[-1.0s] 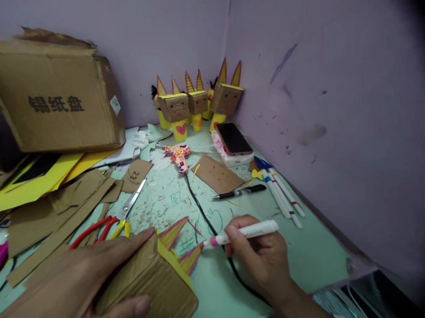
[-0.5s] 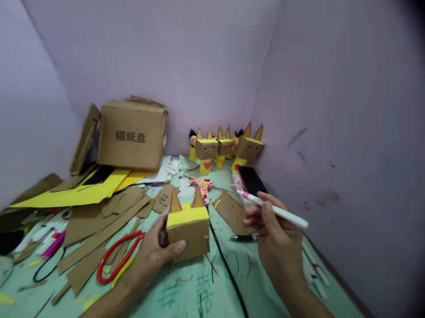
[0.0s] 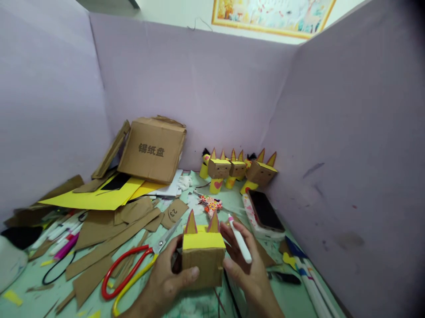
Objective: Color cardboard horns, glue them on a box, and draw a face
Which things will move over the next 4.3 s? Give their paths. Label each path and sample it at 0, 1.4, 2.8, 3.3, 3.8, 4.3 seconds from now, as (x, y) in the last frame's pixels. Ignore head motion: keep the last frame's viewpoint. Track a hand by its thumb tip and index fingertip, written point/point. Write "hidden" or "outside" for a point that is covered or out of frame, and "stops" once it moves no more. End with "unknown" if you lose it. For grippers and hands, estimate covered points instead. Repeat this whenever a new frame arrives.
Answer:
cardboard box with yellow top and horns: (203, 256) outside outside stops
white marker with pink band: (240, 239) (293, 272) outside outside outside outside
left hand: (200, 269)/(197, 234) (162, 291)/(170, 272) (171, 309)/(172, 291) (170, 311)/(171, 292) (174, 309)/(174, 293) (174, 314)/(174, 293)
right hand: (229, 256)/(234, 225) (293, 265)/(275, 260) (257, 315)/outside (257, 315)/outside (254, 317)/outside outside

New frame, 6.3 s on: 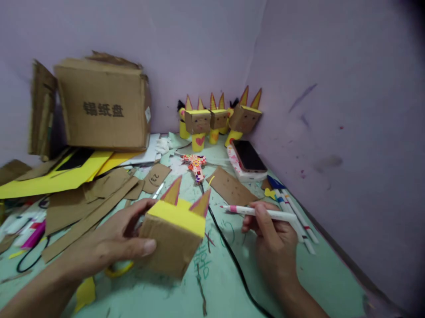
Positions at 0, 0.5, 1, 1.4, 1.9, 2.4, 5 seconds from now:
white marker with pink band: (260, 213) (252, 215) (256, 215) (250, 229) (244, 236) (229, 255) (205, 266)
small marker cap: hidden hidden hidden hidden (165, 245) (182, 259) hidden
right hand: (258, 205)/(249, 208) (245, 211)/(240, 206) (251, 211)/(243, 208) (255, 221)/(241, 222) (250, 228)/(238, 228) (228, 248)/(217, 254) (202, 270)/(203, 268)

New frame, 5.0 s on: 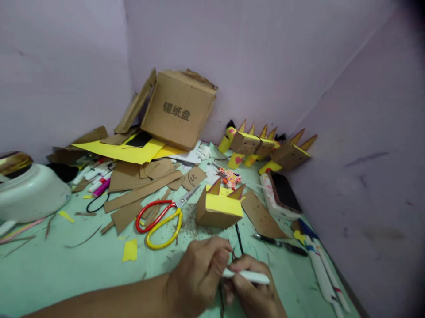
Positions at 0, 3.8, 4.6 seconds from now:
cardboard box with yellow top and horns: (220, 209) (269, 219) (269, 222)
scissors with red and yellow handles: (169, 214) (186, 219) (191, 223)
left hand: (231, 253)/(239, 265) (168, 225)/(192, 208) (167, 231)/(193, 215)
right hand: (239, 278)/(232, 278) (301, 222)/(279, 194) (299, 228)/(283, 199)

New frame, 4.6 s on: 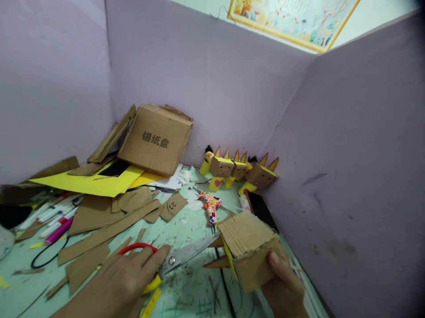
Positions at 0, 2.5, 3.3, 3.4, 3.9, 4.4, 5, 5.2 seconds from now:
cardboard box with yellow top and horns: (247, 249) (220, 269) (228, 253) (229, 256) (260, 229) (255, 234) stops
scissors with red and yellow handles: (166, 264) (190, 236) (191, 232) (191, 231) (159, 248) (172, 267) (172, 271) (172, 272)
left hand: (135, 280)/(169, 252) (216, 241)/(208, 243) (217, 246)/(218, 239) (218, 242)/(215, 237) (173, 248)/(174, 234) (150, 278)/(178, 246) (145, 283)/(179, 251) (145, 284)/(178, 252)
right hand: (271, 254)/(257, 223) (249, 228)/(221, 238) (244, 282)/(225, 232) (242, 285)/(224, 232) (260, 250)/(266, 224) (250, 256)/(261, 223) (249, 259)/(256, 226) (253, 259)/(254, 228)

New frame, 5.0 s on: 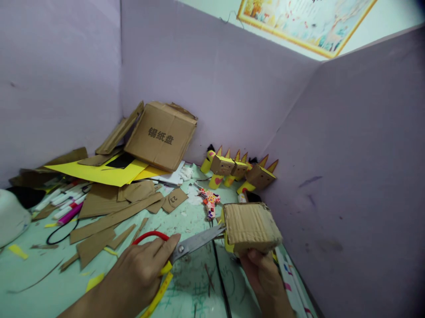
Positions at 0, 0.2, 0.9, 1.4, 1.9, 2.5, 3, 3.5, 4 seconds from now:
cardboard box with yellow top and horns: (251, 228) (251, 229) (253, 225) (235, 239) (191, 258) (200, 245) (202, 244) stops
scissors with red and yellow handles: (173, 254) (172, 256) (163, 248) (162, 234) (161, 220) (168, 232) (166, 231) (155, 217) (158, 219)
left hand: (148, 264)/(180, 238) (147, 264)/(179, 239) (164, 249)/(174, 234) (180, 225)/(176, 233) (187, 234)/(190, 211) (194, 249)/(182, 216) (191, 248)/(180, 216) (168, 219)/(163, 202) (160, 221)/(162, 209)
right hand: (243, 249)/(252, 221) (247, 249)/(250, 223) (247, 244)/(253, 219) (233, 249)/(262, 235) unknown

